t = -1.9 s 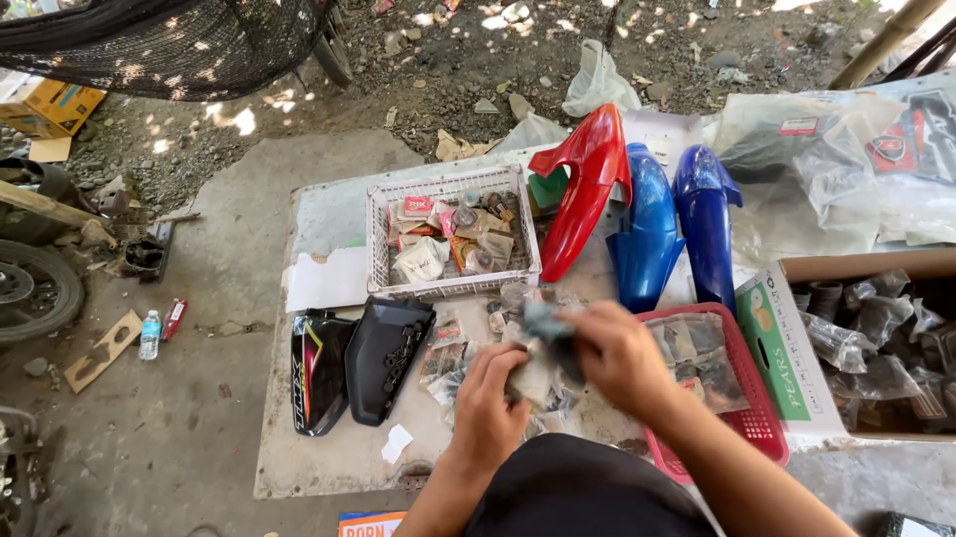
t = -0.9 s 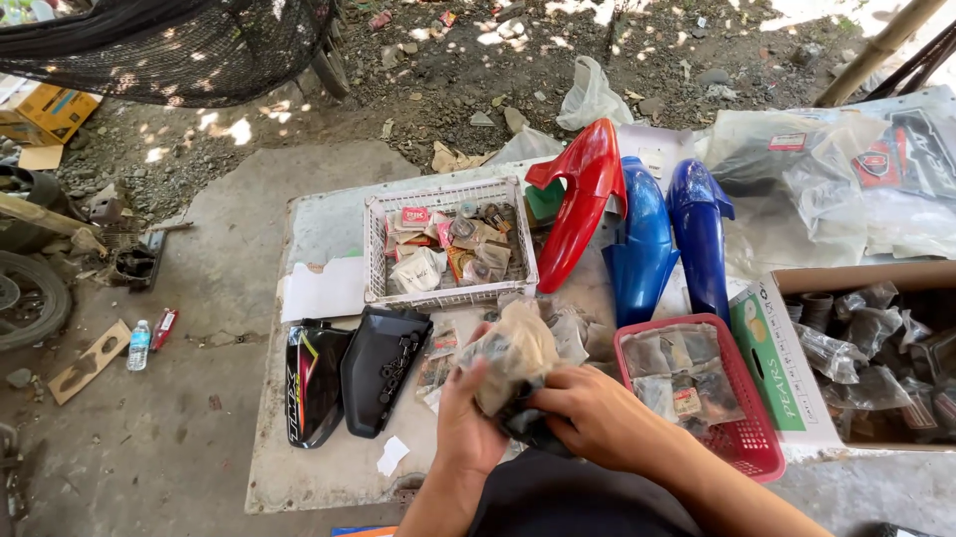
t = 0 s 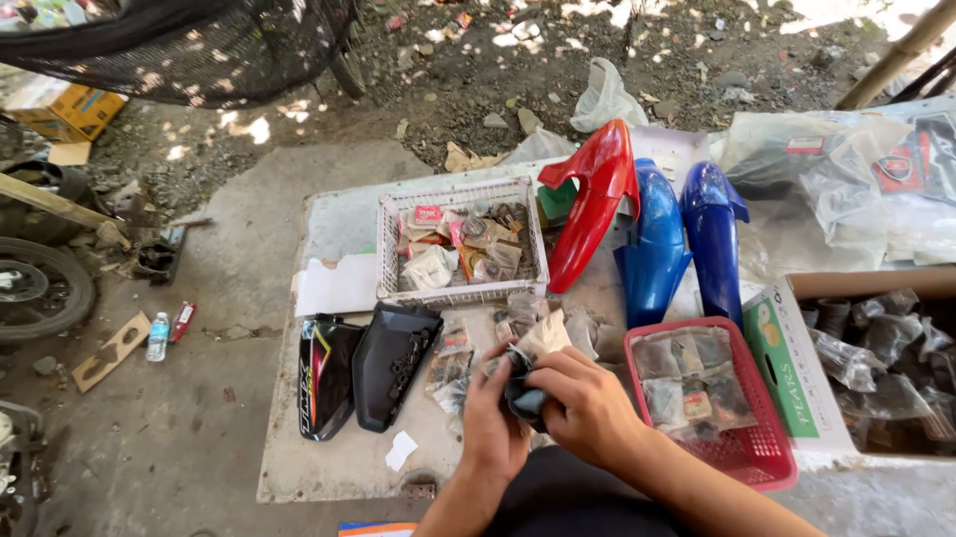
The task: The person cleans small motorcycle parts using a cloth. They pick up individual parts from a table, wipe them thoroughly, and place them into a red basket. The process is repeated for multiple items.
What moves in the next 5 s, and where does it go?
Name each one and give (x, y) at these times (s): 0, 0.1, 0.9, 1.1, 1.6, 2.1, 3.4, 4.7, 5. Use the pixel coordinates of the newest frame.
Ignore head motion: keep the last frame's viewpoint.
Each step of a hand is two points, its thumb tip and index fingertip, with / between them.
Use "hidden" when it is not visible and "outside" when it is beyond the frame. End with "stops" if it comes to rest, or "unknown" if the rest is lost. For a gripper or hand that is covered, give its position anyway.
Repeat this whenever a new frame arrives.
blue-grey cloth: (523, 389) (531, 388) (572, 336) (554, 325) (519, 324) (543, 344) (583, 312) (596, 311) (609, 309)
bagged part with red label: (530, 346) (530, 353) (567, 363) (541, 355) (519, 356) (563, 339) (554, 343) stops
left hand: (505, 364)/(515, 340) (517, 371)/(517, 344) (562, 368)/(553, 347) (539, 346)/(530, 321) (507, 343)/(523, 327) (565, 373)/(552, 328) (565, 359)/(567, 327) (554, 350)/(546, 318) (539, 343)/(538, 324)
right hand: (549, 402)/(526, 384) (552, 392)/(534, 367) (594, 371)/(568, 347) (565, 353)/(558, 308) (524, 357)/(512, 320) (564, 371)/(546, 344) (589, 327)/(570, 302) (611, 324)/(593, 301) (619, 325)/(606, 301)

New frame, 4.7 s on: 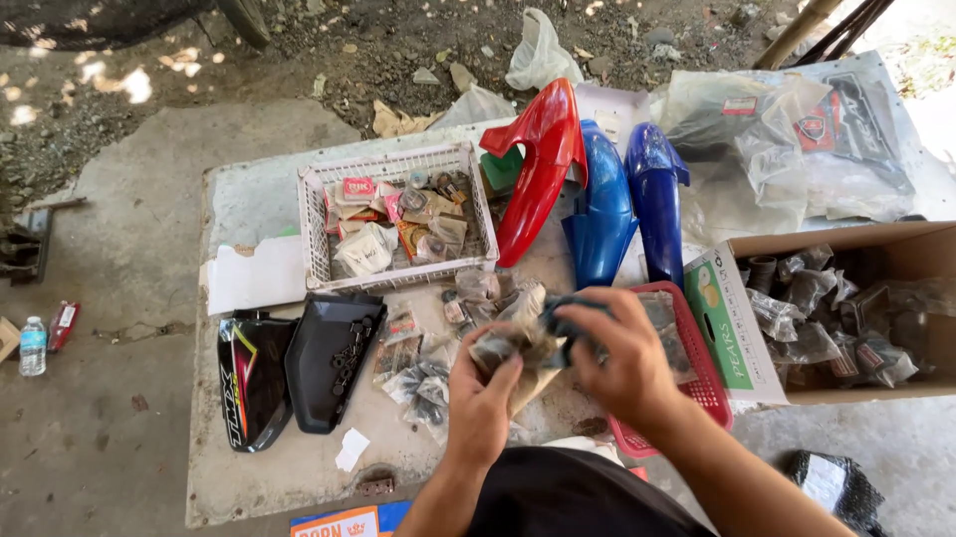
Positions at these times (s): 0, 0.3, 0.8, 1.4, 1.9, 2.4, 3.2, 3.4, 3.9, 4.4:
blue-grey cloth: (565, 322) (577, 317) (535, 364) (560, 319) (539, 344) (508, 380) (516, 377) (581, 289) (559, 303) (498, 376)
bagged part with red label: (514, 351) (518, 352) (505, 335) (504, 350) (490, 338) (491, 330) (490, 333) (500, 347) (518, 352) (520, 320)
left hand: (520, 364)/(509, 329) (505, 358)/(500, 333) (506, 354)/(497, 328) (488, 352)/(478, 323) (480, 344)/(470, 318) (488, 350)/(481, 327) (495, 364)/(480, 329) (496, 361)/(474, 319) (510, 391)/(512, 313) (524, 377)/(518, 312)
right hand: (580, 335)/(561, 312) (587, 333)/(573, 309) (558, 381)/(531, 357) (566, 332)/(551, 310) (551, 352)/(532, 341) (518, 396)/(496, 382) (530, 393)/(503, 367) (590, 302)/(580, 271) (574, 320)/(555, 290) (517, 391)/(492, 369)

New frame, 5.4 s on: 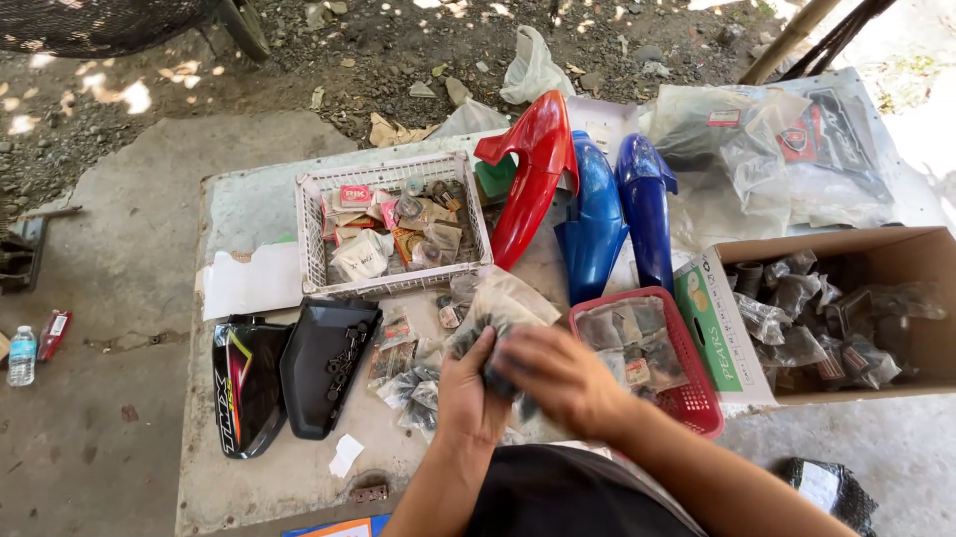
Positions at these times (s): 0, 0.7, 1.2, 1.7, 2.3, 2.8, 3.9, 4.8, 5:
blue-grey cloth: (508, 373) (573, 298) (565, 343) (526, 363) (541, 333) (503, 345) (682, 433) (542, 383) (510, 392)
bagged part with red label: (499, 316) (506, 324) (511, 337) (495, 353) (506, 347) (499, 375) (643, 391) (643, 361) (643, 361)
left hand: (486, 334)/(490, 327) (498, 337)/(501, 318) (458, 320)/(492, 334) (488, 329)/(520, 318) (472, 330)/(508, 303) (477, 337)/(512, 329) (640, 389)/(634, 382) (523, 357)/(523, 356) (483, 365)/(483, 365)
right hand: (519, 385)/(495, 359) (586, 308)/(564, 286) (576, 337)/(548, 306) (537, 371)/(511, 353) (552, 330)/(532, 313) (516, 348)/(492, 322) (681, 397)/(679, 408) (533, 370)/(530, 372) (501, 378)/(501, 382)

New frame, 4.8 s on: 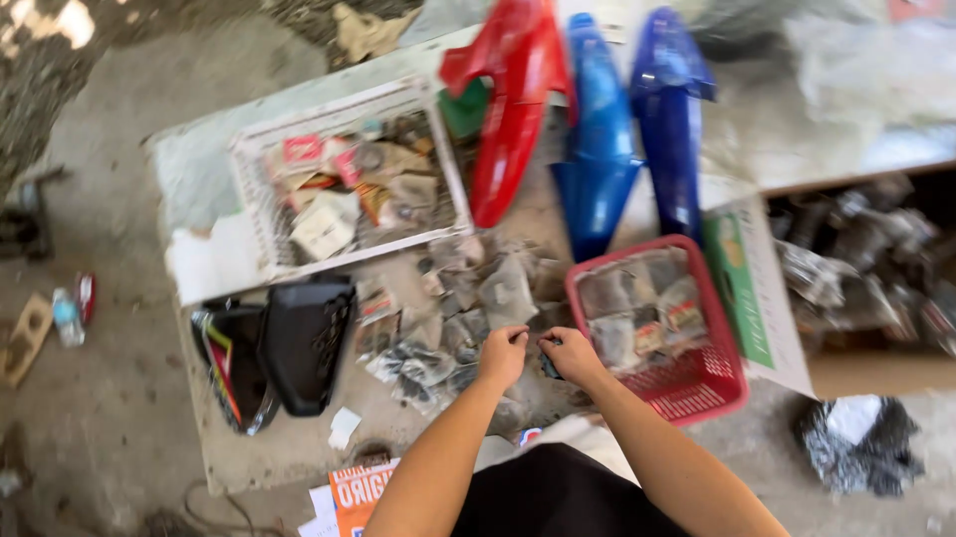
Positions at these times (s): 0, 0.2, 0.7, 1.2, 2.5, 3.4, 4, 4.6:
blue-grey cloth: (550, 359) (516, 365) (513, 334) (501, 387) (430, 488) (488, 420) (404, 529) outside
crumpled bag with dark part: hidden hidden hidden hidden (454, 480) (474, 448) (471, 490) (460, 430)
left hand: (524, 335)/(527, 331) (482, 342)/(484, 337) (473, 342)/(474, 340) (477, 361)/(474, 356) (455, 435)/(485, 403) (483, 471)/(481, 423) (479, 478)/(478, 440) (461, 450)/(470, 442)
right hand: (539, 346)/(536, 345) (506, 350)/(508, 351) (511, 312)/(526, 317) (492, 371)/(499, 365) (432, 506)/(406, 470) (504, 411)/(478, 388) (406, 514)/(393, 495) outside/(376, 533)

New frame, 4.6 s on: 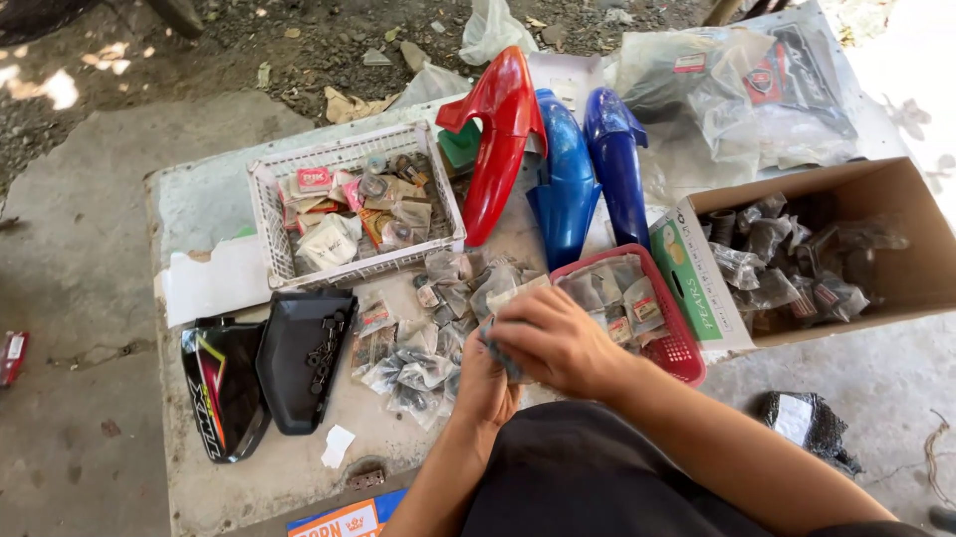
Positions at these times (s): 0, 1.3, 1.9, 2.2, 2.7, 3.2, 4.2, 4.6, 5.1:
blue-grey cloth: (502, 351) (484, 322) (483, 345) (485, 314) (487, 309) (501, 309) (464, 361) (443, 315) (444, 317)
crumpled bag with dark part: (512, 309) (481, 298) (455, 296) (486, 295) (490, 293) (516, 312) (464, 299) hidden hidden
left hand: (514, 324)/(520, 320) (469, 308)/(473, 294) (448, 314)/(448, 292) (468, 313)/(459, 289) (474, 304)/(474, 284) (476, 314)/(513, 286) (430, 301)/(460, 276) (450, 311)/(478, 294) (412, 306)/(445, 288)
right hand: (497, 338)/(483, 331) (503, 337)/(477, 326) (522, 359)/(477, 338) (503, 325)/(472, 313) (498, 354)/(478, 299) (502, 315)/(504, 276) (493, 345)/(469, 338) (461, 342)/(448, 308) (461, 336)/(451, 335)

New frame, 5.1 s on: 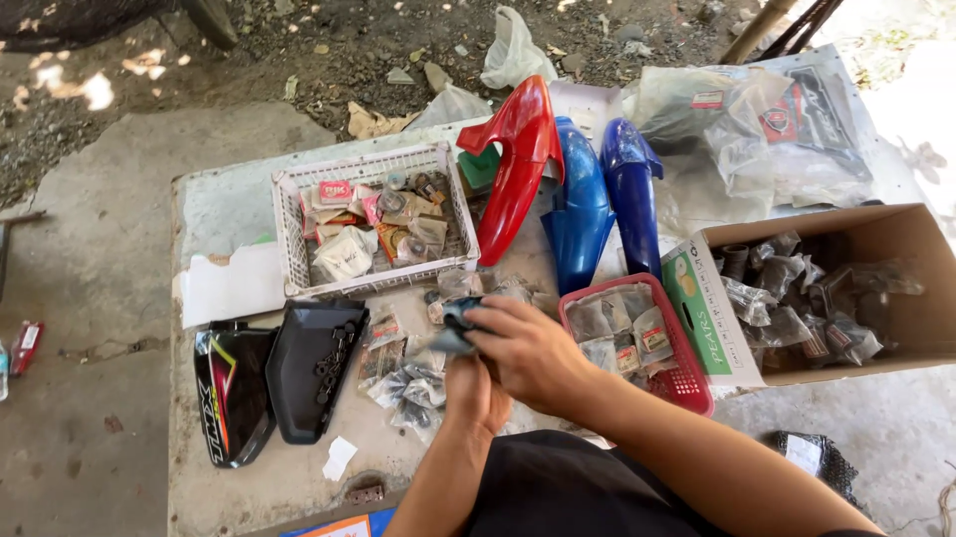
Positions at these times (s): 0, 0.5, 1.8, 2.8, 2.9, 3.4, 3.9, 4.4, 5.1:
blue-grey cloth: (459, 324) (455, 321) (535, 269) (499, 355) (538, 306) (552, 311) (562, 340) (522, 352) (565, 323)
crumpled bag with dark part: hidden hidden (498, 334) (514, 371) (525, 357) (519, 360) (532, 362) (526, 376) (544, 366)
left hand: (426, 312)/(459, 296) (426, 309)/(453, 291) (454, 317)/(477, 298) (510, 335)/(522, 330) (505, 330)/(520, 331) (493, 326)/(513, 325) (527, 336)/(542, 324) (521, 344)/(532, 328) (520, 341)/(539, 337)
right hand: (474, 343)/(464, 342) (482, 338)/(454, 335) (531, 293)/(530, 270) (527, 352)/(498, 346) (557, 309)/(544, 302) (574, 319)/(553, 310) (576, 326)/(558, 314) (539, 367)/(508, 347) (571, 320)/(561, 319)

